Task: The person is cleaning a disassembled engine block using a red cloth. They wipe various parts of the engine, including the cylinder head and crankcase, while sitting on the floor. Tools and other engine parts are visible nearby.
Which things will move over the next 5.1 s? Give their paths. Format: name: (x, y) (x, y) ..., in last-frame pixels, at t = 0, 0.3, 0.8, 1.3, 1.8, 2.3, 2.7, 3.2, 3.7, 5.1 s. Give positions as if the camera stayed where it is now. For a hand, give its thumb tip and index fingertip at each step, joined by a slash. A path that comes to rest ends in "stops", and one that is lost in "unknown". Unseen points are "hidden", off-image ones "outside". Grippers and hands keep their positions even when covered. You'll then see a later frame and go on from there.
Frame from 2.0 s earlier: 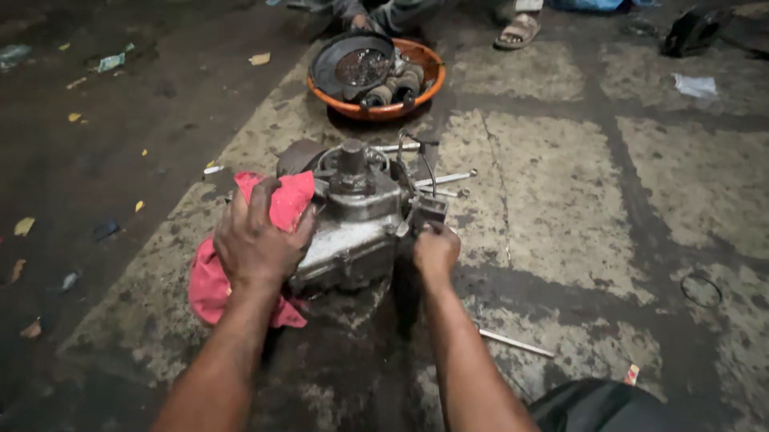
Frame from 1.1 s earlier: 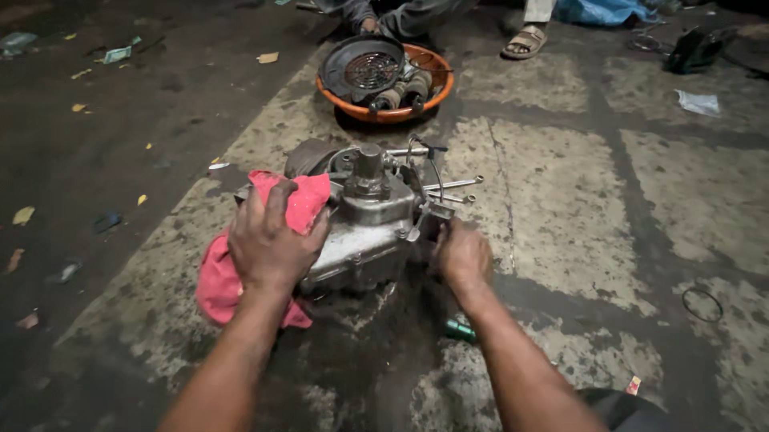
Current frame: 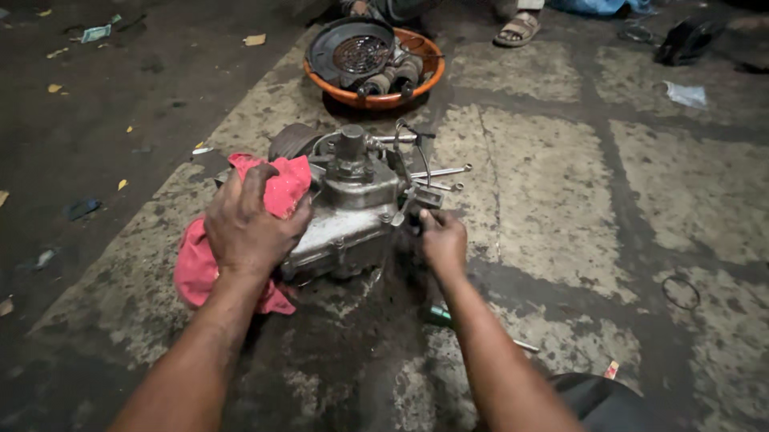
right hand: (426, 211)/(424, 216) (425, 208)/(431, 209) (425, 221)/(428, 217) (426, 213)/(427, 211) (424, 221)/(424, 216) (418, 225)/(420, 226) (414, 221)/(420, 221) (422, 209)/(421, 206) (415, 218)/(416, 224) (415, 223)/(415, 228)

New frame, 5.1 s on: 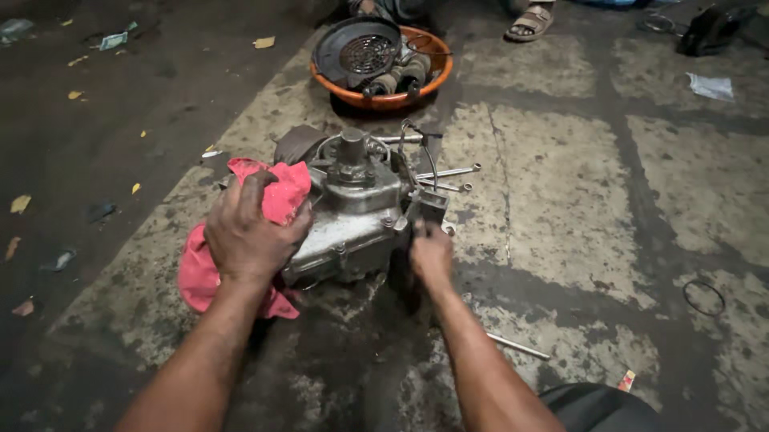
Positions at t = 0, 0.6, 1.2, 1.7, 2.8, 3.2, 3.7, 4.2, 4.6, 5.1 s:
red cloth: (239, 236) (236, 235) (236, 234) (239, 237) (239, 235) (242, 234) (241, 225) (252, 239) (236, 274) (299, 256)
left hand: (305, 208)/(270, 179) (305, 205)/(269, 178) (301, 204)/(268, 176) (304, 204)/(270, 177) (305, 201)/(273, 174) (308, 202)/(276, 176) (281, 191)/(252, 163) (386, 240)/(401, 219) (262, 247)/(250, 226) (332, 277)/(341, 230)
right hand: (419, 223)/(419, 228) (419, 225)/(416, 232) (427, 230)/(419, 229) (428, 217)/(423, 220) (420, 213)/(417, 202) (398, 252)/(371, 224) (454, 193)/(444, 184) (456, 197)/(452, 194) (468, 191)/(463, 188) (465, 196)/(461, 192)

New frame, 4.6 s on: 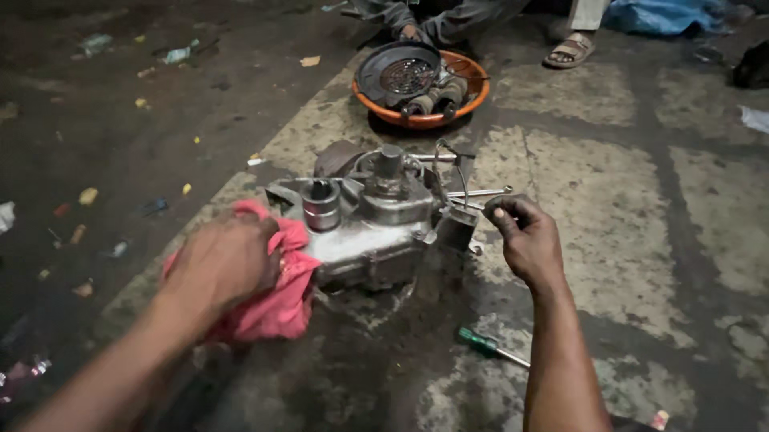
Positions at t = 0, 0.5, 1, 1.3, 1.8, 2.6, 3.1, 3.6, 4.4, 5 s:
red cloth: (264, 282) (324, 269) (271, 277) (341, 276) (346, 284) (347, 306) (351, 291) (394, 298) (447, 226) (460, 330)
left hand: (290, 258)/(280, 237) (354, 292)/(365, 246) (332, 275)/(330, 224) (366, 279)/(373, 234) (367, 278)/(390, 255) (371, 296)/(377, 285) (379, 276)/(387, 266) (408, 214)/(394, 190) (348, 202)/(299, 177) (347, 204)/(294, 179)
right hand: (493, 214)/(489, 211) (490, 218)/(486, 215) (475, 220)/(472, 216) (480, 219)/(476, 217) (470, 224)/(468, 220) (456, 230)/(452, 226) (458, 237)/(455, 233) (451, 273)/(452, 272) (421, 167)/(434, 145) (511, 269)/(518, 256)

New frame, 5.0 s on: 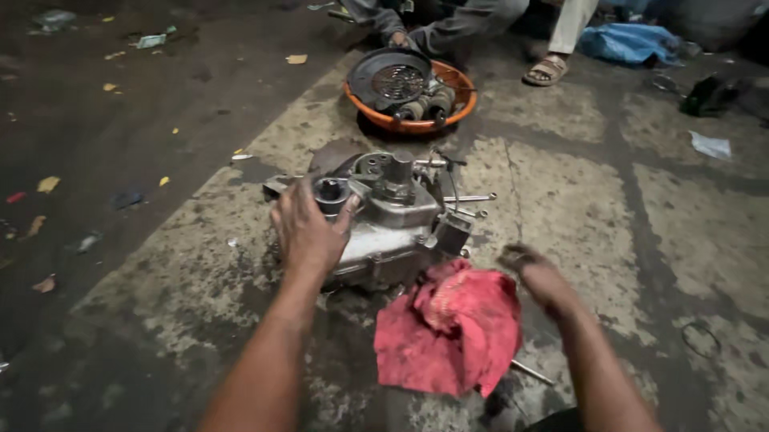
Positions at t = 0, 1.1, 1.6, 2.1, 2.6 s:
red cloth: (449, 329) (446, 265) (432, 262) (434, 254) (456, 250)
right hand: (500, 271)/(505, 260) (425, 226)/(438, 191) (411, 255)/(432, 207) (434, 243)/(432, 208) (447, 228)/(432, 197)

